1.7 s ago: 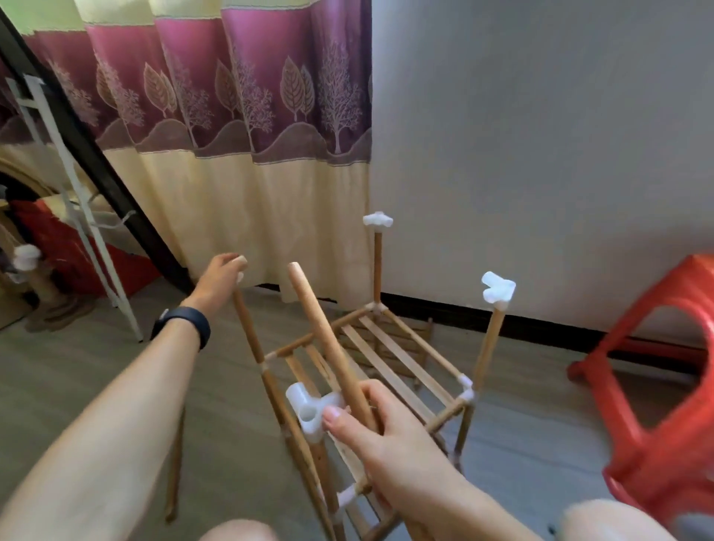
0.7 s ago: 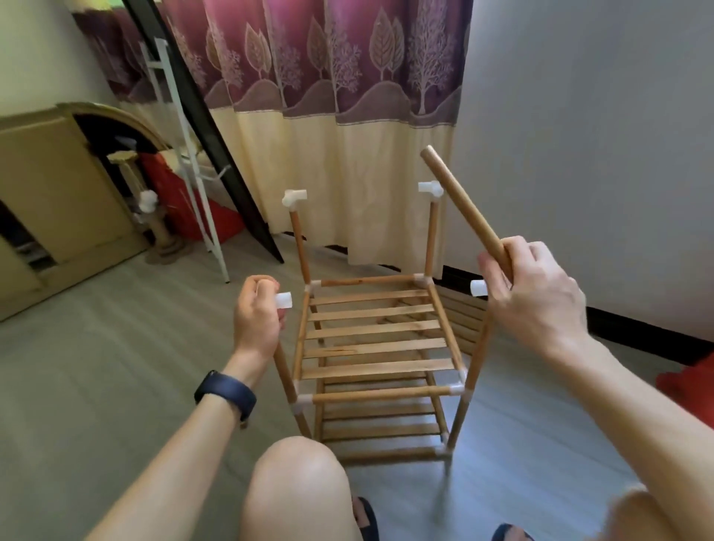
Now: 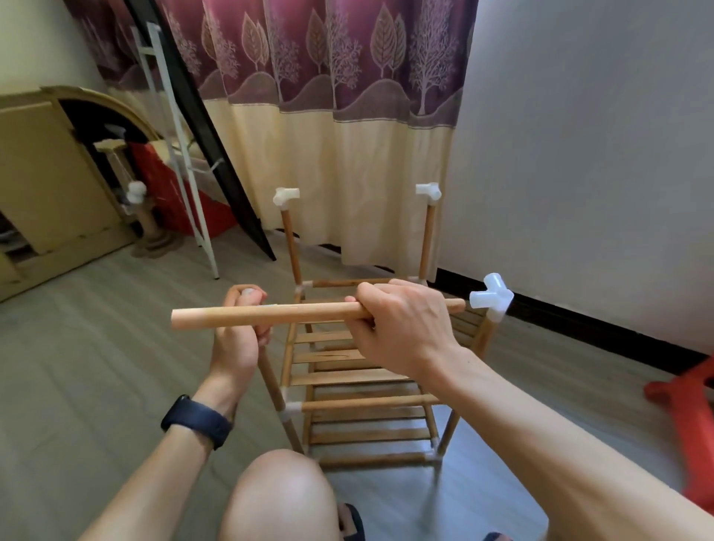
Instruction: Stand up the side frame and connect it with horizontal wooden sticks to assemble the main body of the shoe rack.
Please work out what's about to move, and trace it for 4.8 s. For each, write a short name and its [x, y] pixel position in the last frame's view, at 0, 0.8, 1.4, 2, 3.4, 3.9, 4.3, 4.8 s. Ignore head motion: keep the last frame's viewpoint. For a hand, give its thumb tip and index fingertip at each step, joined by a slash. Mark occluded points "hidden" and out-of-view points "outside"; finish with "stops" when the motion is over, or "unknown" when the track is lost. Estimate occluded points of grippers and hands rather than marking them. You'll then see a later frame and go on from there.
wooden stick: [318, 312] [366, 295] [380, 300] [382, 306] [381, 296] [391, 297] stops
left hand: [254, 290]/[266, 302] [249, 293]/[267, 302] [234, 298]/[252, 306] [234, 299]/[250, 309] [262, 285]/[272, 295] [228, 314]/[248, 319] [251, 423]/[234, 407] [250, 430]/[231, 418]
right hand: [349, 301]/[371, 320] [385, 292]/[402, 304] [398, 294]/[408, 305] [408, 298]/[419, 317] [475, 276]/[496, 287] [359, 375]/[363, 364] [299, 378]/[297, 355] [301, 377]/[300, 354]

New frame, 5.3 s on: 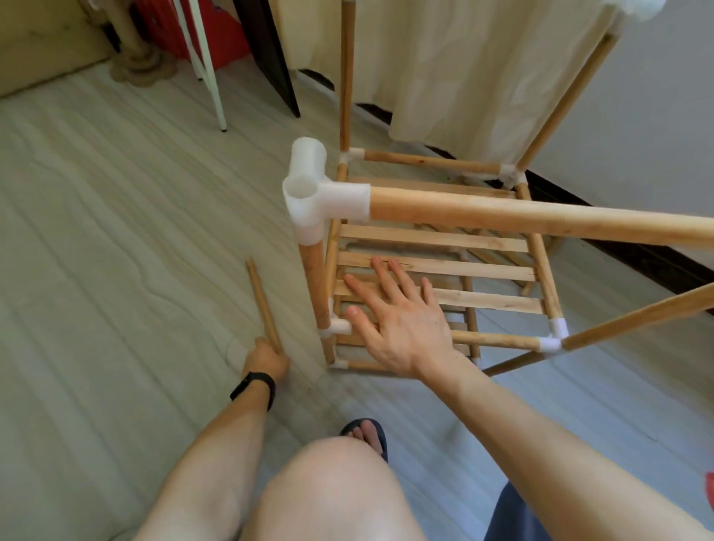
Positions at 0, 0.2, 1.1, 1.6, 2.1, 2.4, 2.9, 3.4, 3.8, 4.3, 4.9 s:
wooden shoe rack frame: [437, 262] [437, 262] [406, 306] [341, 287] [400, 286] [410, 270] [399, 252] [427, 258] [439, 266] [439, 266] [413, 261]
wooden stick: [575, 221] [575, 221] [676, 236] [549, 84] [566, 4] outside outside outside outside stops
wooden stick: [264, 309] [263, 319] outside outside outside outside outside outside outside [625, 86] [618, 171]
left hand: [284, 354]/[275, 355] [281, 354]/[281, 351] [107, 41]/[160, 70] outside [241, 175]/[307, 223] outside [60, 9]/[127, 63] [143, 65]/[194, 101] outside outside/[279, 6] [210, 69]/[248, 121]
right hand: [353, 306]/[350, 271] [352, 320]/[348, 283] [506, 382]/[522, 346] [515, 265]/[487, 282] [477, 271]/[477, 260] [407, 334]/[442, 306] [486, 291]/[480, 290] [554, 282]/[491, 298] outside [549, 89]/[530, 80] [466, 170]/[480, 181]

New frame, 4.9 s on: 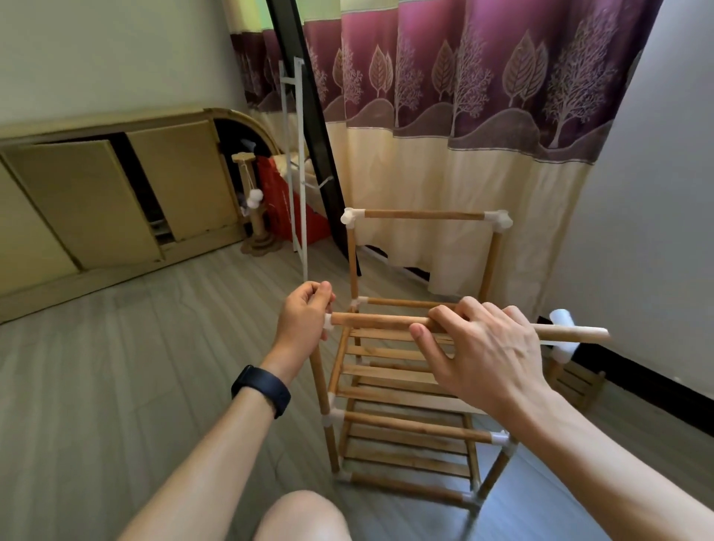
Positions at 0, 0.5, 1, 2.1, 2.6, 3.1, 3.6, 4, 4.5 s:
wooden stick: [469, 327] [455, 354] [442, 340] [403, 334] [394, 327] [390, 324] [415, 328] [403, 317] [408, 314]
left hand: [324, 280]/[335, 299] [322, 281]/[334, 298] [322, 286]/[332, 304] [583, 357]/[548, 333] [551, 346]/[526, 336] [550, 343]/[533, 341] [320, 301]/[330, 304] [298, 299]/[309, 305] [353, 283]/[346, 253]
right hand: [418, 324]/[436, 329] [405, 339]/[428, 354] [385, 325]/[414, 343] [580, 315]/[567, 338] [568, 312]/[551, 346] [547, 314]/[529, 349] [526, 318]/[540, 340] [501, 302]/[500, 315] [508, 304]/[497, 285]

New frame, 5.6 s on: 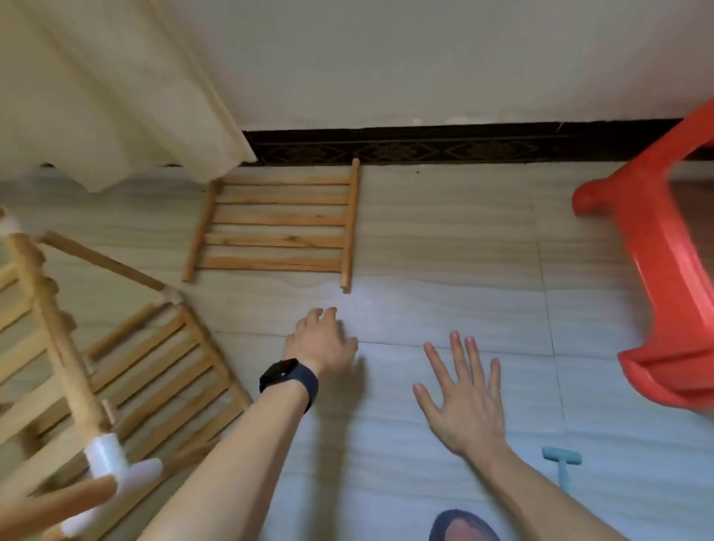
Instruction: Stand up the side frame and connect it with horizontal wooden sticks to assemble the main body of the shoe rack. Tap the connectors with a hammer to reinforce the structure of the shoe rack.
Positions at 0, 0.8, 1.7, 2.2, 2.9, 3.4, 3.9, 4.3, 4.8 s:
slatted wooden shelf panel: [277, 223] [354, 318] hidden outside outside outside outside outside outside
left hand: [351, 334]/[333, 307] [426, 423]/[415, 428] unknown
right hand: [420, 383]/[433, 344] [422, 372]/[424, 380] unknown

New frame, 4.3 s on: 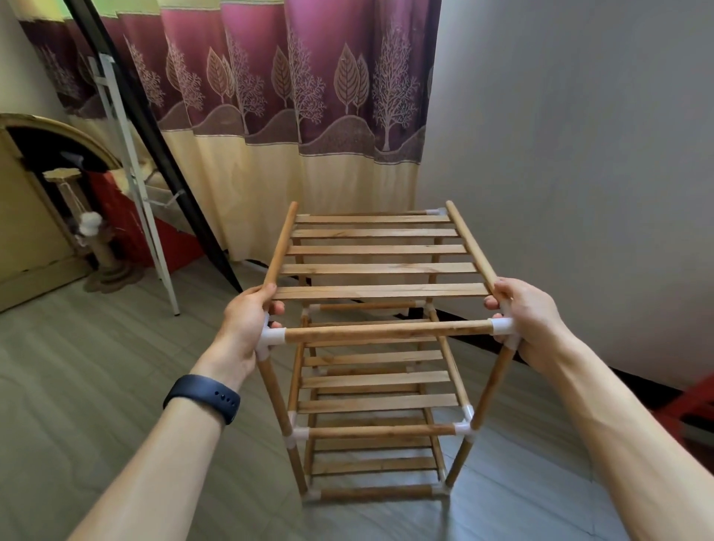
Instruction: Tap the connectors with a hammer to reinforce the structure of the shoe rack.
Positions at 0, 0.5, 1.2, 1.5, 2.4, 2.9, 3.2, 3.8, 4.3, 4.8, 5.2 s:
wooden shoe rack frame: [377, 374] [377, 374] [377, 374] [377, 374] [381, 382] [376, 381] [362, 379] [379, 394] [431, 400] [386, 379] [390, 368]
wooden stick: [368, 214] [368, 214] [368, 214] [368, 214] [368, 214] [354, 216] [345, 211] [305, 235] [337, 262] [332, 311] [352, 303]
wooden stick: [388, 331] [388, 331] [388, 331] [388, 331] [393, 331] [390, 334] [384, 329] [470, 328] [591, 293] [453, 232] [460, 210]
slatted wooden shelf panel: [377, 254] [377, 263] [376, 259] [378, 259] [381, 261] [373, 262] [361, 259] [380, 279] [447, 275] [401, 269] [408, 254]
left hand: [270, 280]/[282, 283] [271, 280]/[282, 298] [337, 297]/[322, 297] [330, 293]/[314, 312] [326, 292]/[312, 314] [328, 310]/[321, 313] [304, 306]/[299, 308] [349, 315]/[341, 312] [329, 334]/[315, 322] [381, 319]/[384, 308] [287, 238]/[278, 250]
right hand: [497, 284]/[481, 287] [503, 270]/[485, 291] [447, 294]/[449, 293] [432, 287]/[454, 301] [424, 289]/[437, 303] [418, 292]/[414, 299] [349, 304]/[348, 296] [450, 301]/[430, 298] [387, 323]/[391, 322] [498, 282]/[517, 281] [472, 306]/[458, 316]

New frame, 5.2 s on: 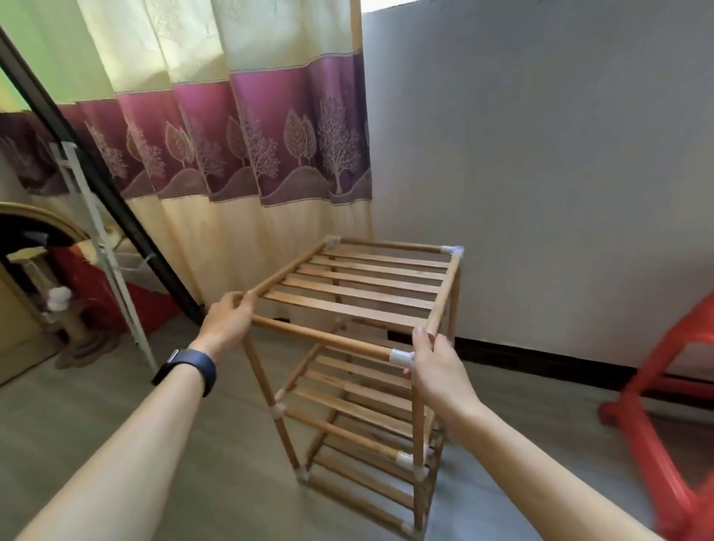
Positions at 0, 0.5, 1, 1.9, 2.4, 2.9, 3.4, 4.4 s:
wooden shoe rack frame: [363, 390] [375, 391] [379, 392] [377, 399] [379, 397] [381, 393] [374, 387] [378, 373]
wooden stick: [320, 336] [379, 351] [383, 354] [376, 358] [377, 351] [377, 350] [374, 339] [353, 312]
wooden stick: [393, 244] [363, 253] [350, 259] [350, 259] [350, 259] [350, 259] [350, 259] hidden
slatted wooden shelf panel: [363, 284] [375, 287] [375, 290] [372, 295] [370, 293] [372, 294] [363, 290] [376, 276]
left hand: [253, 287]/[247, 298] [266, 317]/[287, 336] [268, 328]/[285, 340] [324, 340]/[314, 322] [328, 329]/[309, 344] [328, 327]/[307, 349] [322, 319]/[304, 343] [438, 419]/[430, 403]
right hand: [419, 322]/[414, 333] [484, 305]/[461, 327] [491, 320]/[474, 328] [417, 320]/[428, 320] [414, 311]/[430, 323] [396, 317]/[406, 331] [396, 307]/[403, 317] outside

